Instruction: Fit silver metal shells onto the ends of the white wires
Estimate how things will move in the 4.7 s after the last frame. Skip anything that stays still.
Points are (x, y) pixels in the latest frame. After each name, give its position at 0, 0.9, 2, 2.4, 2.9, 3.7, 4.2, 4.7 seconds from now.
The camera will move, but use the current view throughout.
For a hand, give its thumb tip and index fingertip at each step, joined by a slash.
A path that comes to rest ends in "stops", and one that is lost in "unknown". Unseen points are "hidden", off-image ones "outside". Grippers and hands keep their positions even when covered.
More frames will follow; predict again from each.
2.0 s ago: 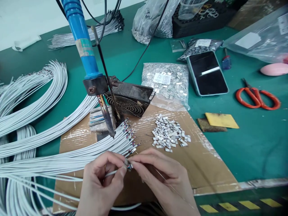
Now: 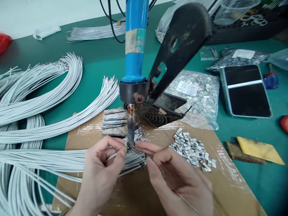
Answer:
left hand: (130, 150)/(125, 155) (124, 146)/(123, 155) (123, 146)/(123, 155) (124, 147)/(124, 154) (126, 149)/(124, 156) (124, 148)/(124, 156) stops

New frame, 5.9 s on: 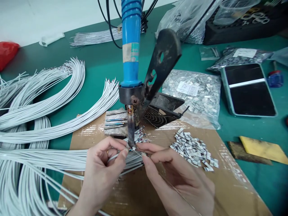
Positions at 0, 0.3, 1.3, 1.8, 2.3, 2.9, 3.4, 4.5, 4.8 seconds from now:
white wire with metal connector: (114, 157) (114, 157) (114, 157) (114, 157) (114, 158) (116, 163) (126, 193) (118, 182) (130, 211)
white wire: hidden hidden hidden hidden hidden hidden (131, 182) (137, 179) (131, 202)
thin solder wire: (163, 178) (163, 178) (163, 177) (162, 178) (162, 180) (174, 189) hidden outside outside
left hand: (126, 147)/(126, 155) (126, 148)/(126, 156) (127, 150)/(127, 156) (128, 149)/(127, 155) (126, 148)/(126, 155) (129, 155)/(128, 162) (135, 185)/(138, 192) (116, 180)/(125, 180) (133, 199)/(139, 203)
right hand: (144, 155)/(148, 167) (144, 155)/(147, 167) (142, 155)/(145, 165) (141, 157)/(142, 165) (141, 157)/(142, 166) (177, 152)/(171, 155) (225, 175)/(196, 171) (174, 178)/(172, 178) (177, 178)/(177, 182)

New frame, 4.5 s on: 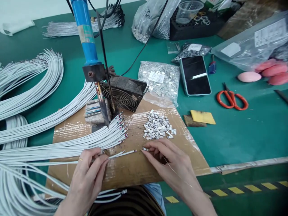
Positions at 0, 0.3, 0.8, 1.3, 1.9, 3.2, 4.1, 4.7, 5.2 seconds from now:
white wire with metal connector: (101, 161) (111, 177) (107, 174) (108, 174) (108, 175) (106, 182) (104, 189) (99, 190) (101, 186)
white wire: (118, 155) (111, 171) (102, 165) (104, 164) (102, 166) (99, 170) (100, 172) (97, 173) (96, 172)
thin solder wire: (170, 167) (171, 165) (165, 158) (150, 162) (142, 167) (138, 168) (138, 172) (136, 168) (135, 166)
small silver metal shell: (145, 149) (145, 148) (142, 143) (128, 152) (115, 158) (114, 163) (114, 164) (112, 165) (111, 164)
left hand: (101, 160)/(107, 158) (113, 169)/(118, 170) (115, 157)/(113, 162) (115, 155)/(114, 152) (117, 158)/(109, 166) (119, 162)/(109, 171) (116, 159)/(109, 175) (112, 159)/(108, 176) (111, 159)/(107, 174)
right hand: (146, 148)/(144, 148) (148, 147)/(147, 150) (144, 144)/(142, 149) (129, 152)/(125, 154) (115, 159)/(112, 162) (117, 163)/(110, 166) (121, 164)/(116, 169) (114, 165)/(112, 171) (113, 163)/(111, 168)

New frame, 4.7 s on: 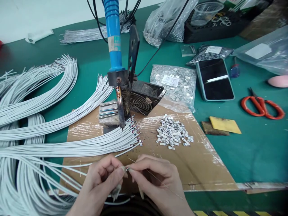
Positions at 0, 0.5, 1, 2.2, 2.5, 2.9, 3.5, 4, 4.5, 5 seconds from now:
white wire: (112, 175) (112, 174) (112, 176) (113, 171) (113, 172) (112, 168) (115, 169) (113, 162) (113, 163) (113, 166)
thin solder wire: (152, 175) (151, 173) (153, 175) (161, 162) (164, 163) (160, 164) (150, 173) (172, 164) (183, 173) (159, 168)
small silver metal shell: (127, 169) (127, 168) (128, 168) hidden hidden hidden hidden hidden hidden (128, 157)
left hand: (128, 163)/(122, 179) (127, 163)/(121, 178) (133, 166)/(122, 179) (131, 163)/(125, 168) (130, 164)/(124, 169) (127, 158)/(122, 164) (123, 158)/(123, 164) (125, 152)/(119, 158) (126, 154)/(121, 160) (127, 156)/(125, 163)
right hand: (128, 169)/(127, 175) (127, 167)/(126, 172) (129, 167)/(127, 177) (140, 151)/(142, 165) (127, 153)/(142, 174) (141, 148)/(137, 160) (128, 159)/(123, 166) (149, 144)/(146, 140) (151, 146)/(154, 151) (130, 156)/(127, 158)

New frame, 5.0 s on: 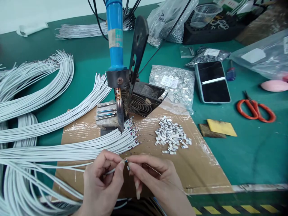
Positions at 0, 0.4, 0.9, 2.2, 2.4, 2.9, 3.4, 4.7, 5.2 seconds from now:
white wire: (111, 172) (112, 173) (112, 172) (113, 168) (113, 167) (110, 156) (108, 147) (107, 142) (106, 143)
thin solder wire: (160, 174) (158, 176) (154, 188) (159, 170) (158, 170) (148, 156) (146, 161) (148, 154) (149, 155)
small silver metal shell: (127, 162) (128, 163) (127, 163) (129, 163) (129, 162) (124, 148) (123, 138) (122, 133) (122, 133)
left hand: (125, 161)/(123, 168) (124, 160)/(124, 168) (129, 161)/(122, 169) (129, 163)/(125, 168) (129, 162)/(126, 168) (124, 149)/(121, 154) (121, 141)/(118, 144) (119, 133)/(118, 138) (119, 134)/(117, 139)
right hand: (129, 162)/(126, 163) (128, 160)/(126, 166) (133, 169)/(126, 164) (130, 160)/(128, 158) (130, 159)/(127, 156) (153, 148)/(148, 154) (136, 146)/(137, 156) (136, 140)/(139, 150) (135, 139)/(138, 151)

